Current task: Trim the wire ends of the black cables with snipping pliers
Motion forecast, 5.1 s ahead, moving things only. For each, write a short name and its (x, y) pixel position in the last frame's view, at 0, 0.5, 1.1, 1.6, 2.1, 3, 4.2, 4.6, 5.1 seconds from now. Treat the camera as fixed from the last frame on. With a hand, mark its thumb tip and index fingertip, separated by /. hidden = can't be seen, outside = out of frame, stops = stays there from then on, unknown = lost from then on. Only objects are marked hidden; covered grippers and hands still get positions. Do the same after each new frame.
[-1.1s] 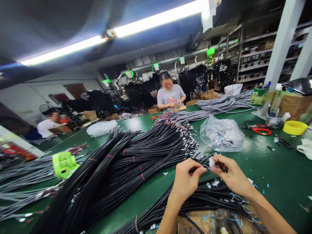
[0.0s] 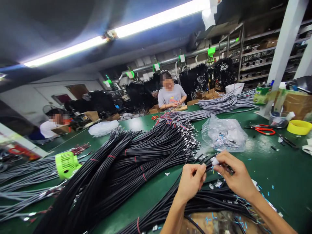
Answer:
black snipping pliers: (227, 168) (227, 160) (225, 160) (235, 160) (231, 163) (225, 169) (230, 168) (234, 172) (232, 171)
left hand: (206, 163)/(204, 184) (209, 166)/(212, 176) (207, 165)/(210, 170) (210, 168)/(211, 174) (207, 163)/(210, 176) (203, 164)/(204, 178) (207, 165)/(211, 173) (208, 166)/(210, 171) (207, 167)/(208, 171)
right hand: (214, 165)/(216, 169) (223, 156)/(225, 159) (215, 160)/(216, 168) (222, 156)/(229, 159) (213, 161)/(218, 167) (215, 166)/(216, 171) (215, 165)/(213, 160) (219, 168)/(217, 165) (217, 164)/(218, 159)

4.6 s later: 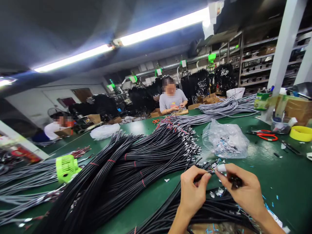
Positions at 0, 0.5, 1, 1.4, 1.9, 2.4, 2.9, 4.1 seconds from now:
black snipping pliers: (234, 181) (233, 179) (231, 182) (228, 183) (228, 176) (232, 178) stops
left hand: (208, 174)/(211, 179) (207, 174)/(208, 179) (207, 174)/(208, 180) (209, 174)/(209, 168) (207, 172)/(212, 181) (209, 174)/(210, 189) (206, 170)/(207, 185) (210, 173)/(213, 183)
right hand: (219, 175)/(217, 173) (217, 172)/(218, 166) (217, 175)/(215, 168) (219, 174)/(214, 169) (215, 171)/(216, 164) (215, 174)/(214, 169) (216, 175)/(213, 166) (216, 175)/(214, 169)

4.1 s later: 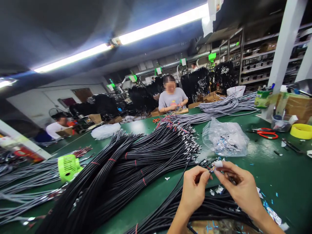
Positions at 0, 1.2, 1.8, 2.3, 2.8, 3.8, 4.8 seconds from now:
black snipping pliers: (231, 177) (229, 180) (230, 181) (229, 177) (226, 182) (240, 164) (234, 167)
black cable with stripped end: (199, 177) (200, 178) (198, 174) (198, 179) (198, 174) (208, 178) hidden
left hand: (209, 171)/(212, 181) (209, 172)/(213, 174) (205, 166)/(208, 173) (208, 171)/(211, 168) (206, 169)/(213, 173) (212, 182)/(214, 179) (213, 179)/(216, 177)
right hand: (215, 173)/(214, 167) (219, 175)/(216, 163) (218, 175)/(215, 165) (214, 171)/(215, 162) (215, 179)/(210, 166) (229, 160)/(226, 154) (228, 165)/(222, 158)

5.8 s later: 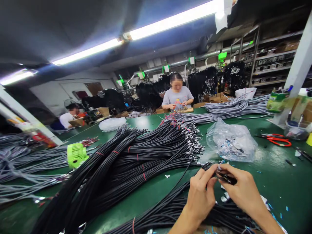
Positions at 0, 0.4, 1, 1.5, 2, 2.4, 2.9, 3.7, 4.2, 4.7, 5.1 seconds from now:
black snipping pliers: (227, 178) (228, 178) (228, 177) (232, 176) (227, 177) (226, 178) (228, 178) (231, 169) (227, 171) (229, 174) (226, 178)
black cable with stripped end: (207, 182) (206, 177) (207, 181) (204, 181) (206, 180) (206, 180) (205, 177) (205, 179) (202, 178) (203, 176) (195, 175)
left hand: (212, 179)/(217, 166) (213, 179)/(213, 162) (214, 180)/(220, 177) (216, 175)/(219, 187) (213, 178)/(217, 176) (214, 180)/(218, 178) (214, 176)/(217, 185) (213, 177)/(217, 182) (208, 173)/(212, 178) (210, 174)/(213, 172) (207, 171)/(203, 177)
right hand: (221, 177)/(214, 171) (219, 174)/(216, 167) (221, 175)/(219, 173) (218, 171)/(222, 176) (224, 176)/(217, 173) (222, 177)/(218, 176) (219, 175)/(216, 175) (216, 168)/(223, 176) (213, 168)/(220, 176) (216, 167)/(217, 172) (213, 173)/(210, 167)

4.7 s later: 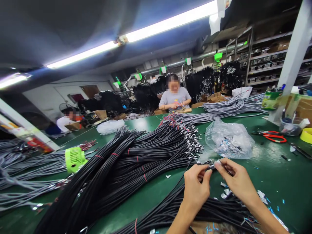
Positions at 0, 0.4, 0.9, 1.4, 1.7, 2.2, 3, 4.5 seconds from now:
black snipping pliers: (228, 170) (224, 175) (225, 176) (225, 175) (225, 175) (229, 178) (229, 183) (231, 180)
black cable with stripped end: (202, 174) (195, 173) (195, 173) (196, 173) (196, 172) (200, 175) (202, 178) (202, 177)
left hand: (210, 171)/(212, 170) (206, 168)/(203, 174) (206, 169)/(203, 174) (208, 170)/(207, 173) (207, 169)/(207, 172) (210, 170)/(208, 185) (212, 169)/(210, 185) (215, 171)/(213, 186)
right hand: (215, 165)/(216, 169) (212, 170)/(209, 165) (212, 172)/(207, 167) (213, 171)/(210, 166) (213, 170)/(210, 166) (216, 174)/(213, 176) (220, 176)/(217, 175) (220, 174)/(215, 170)

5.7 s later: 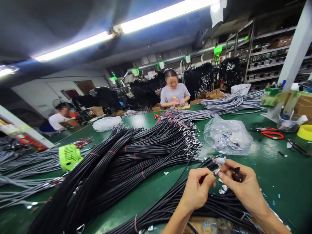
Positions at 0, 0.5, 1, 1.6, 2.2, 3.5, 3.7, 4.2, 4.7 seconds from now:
black snipping pliers: (236, 175) (234, 181) (238, 162) (231, 173) (230, 174) (230, 169) (229, 173) (225, 173) (227, 178)
left hand: (215, 173)/(214, 189) (210, 172)/(214, 177) (211, 170)/(215, 178) (210, 168)/(214, 176) (211, 173)/(212, 180) (211, 172)/(213, 176) (212, 172)/(213, 176) (207, 173)/(209, 177) (207, 173)/(207, 177)
right hand: (219, 172)/(214, 162) (221, 177)/(213, 172) (220, 165)/(217, 158) (217, 169)/(215, 169) (219, 171)/(217, 175) (214, 165)/(217, 175) (216, 165)/(217, 174) (224, 172)/(215, 171) (230, 174)/(215, 169)

